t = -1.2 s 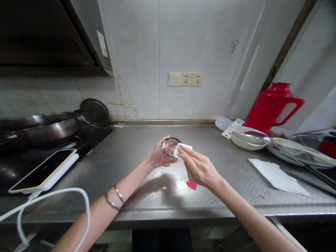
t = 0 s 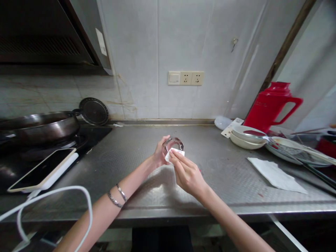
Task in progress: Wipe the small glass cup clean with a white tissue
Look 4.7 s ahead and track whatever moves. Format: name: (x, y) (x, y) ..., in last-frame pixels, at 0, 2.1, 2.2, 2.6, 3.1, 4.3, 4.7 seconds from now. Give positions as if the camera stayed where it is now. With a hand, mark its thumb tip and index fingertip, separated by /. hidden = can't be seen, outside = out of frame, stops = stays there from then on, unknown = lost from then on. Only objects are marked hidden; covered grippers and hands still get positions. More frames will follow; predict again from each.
small folded white tissue: (174, 154) (174, 154) (172, 154) (188, 134) (177, 137) hidden hidden
right hand: (180, 165)/(168, 157) (178, 167)/(166, 157) (182, 164)/(171, 155) (192, 131)/(194, 140) (177, 137)/(175, 140) (179, 136)/(173, 133) (178, 136)/(172, 133)

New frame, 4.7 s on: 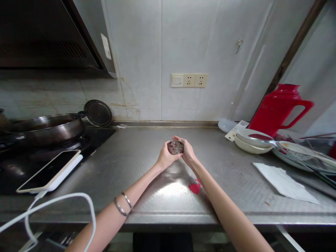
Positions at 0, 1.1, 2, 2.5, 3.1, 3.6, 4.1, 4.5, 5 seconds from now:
left hand: (183, 155)/(173, 141) (184, 155)/(172, 139) (183, 155)/(176, 141) (182, 154)/(179, 144) (184, 155)/(179, 146) (182, 155)/(173, 141) (181, 156)/(179, 146) (183, 156)/(175, 143) (182, 154)/(172, 142)

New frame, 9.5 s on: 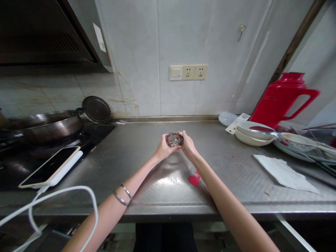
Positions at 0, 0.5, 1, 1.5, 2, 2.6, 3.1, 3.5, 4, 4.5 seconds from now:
left hand: (181, 148)/(171, 136) (180, 149)/(174, 137) (179, 145)/(172, 135) (182, 152)/(173, 139) (183, 151)/(171, 137) (182, 150)/(169, 137) (180, 148)/(172, 135) (181, 145)/(173, 136) (183, 149)/(178, 139) (182, 147)/(170, 136)

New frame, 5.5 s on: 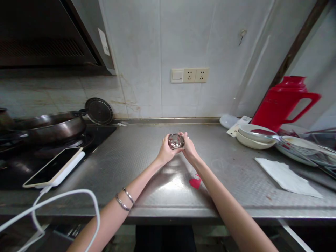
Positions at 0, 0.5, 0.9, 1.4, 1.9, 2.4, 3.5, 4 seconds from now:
small clear glass cup: (176, 141) (179, 143) (178, 143) (172, 140) (168, 137) (168, 137) (174, 142) (186, 142)
small folded white tissue: hidden hidden hidden (181, 141) (185, 144) (173, 157) stops
left hand: (183, 149)/(172, 135) (184, 150)/(174, 135) (185, 152)/(176, 138) (179, 145)/(169, 137) (174, 142)/(165, 135) (173, 142)/(165, 134) (176, 152)/(175, 138) (188, 153)/(184, 135)
right hand: (185, 133)/(178, 133) (187, 132)/(180, 134) (186, 131)/(179, 133) (184, 132)/(177, 136) (185, 133)/(180, 140) (172, 151)/(171, 153) (176, 149)/(176, 136) (191, 150)/(189, 137)

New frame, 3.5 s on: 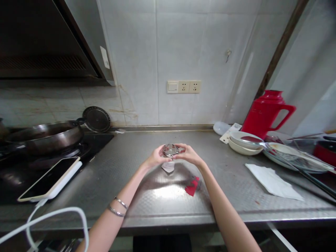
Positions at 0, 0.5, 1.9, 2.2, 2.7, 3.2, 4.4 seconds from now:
small clear glass cup: (171, 150) (182, 151) (233, 164) (233, 164) (232, 164) (231, 167) (231, 167)
left hand: (172, 161)/(171, 147) (183, 162)/(179, 145) (242, 175)/(233, 163) (242, 175)/(232, 163) (241, 175)/(230, 163) (225, 168)/(213, 153) (152, 156)/(152, 151)
right hand: (172, 158)/(172, 146) (186, 159)/(184, 146) (243, 171)/(235, 158) (243, 172)/(234, 159) (243, 172)/(235, 158) (242, 160)/(239, 147) (184, 157)/(182, 154)

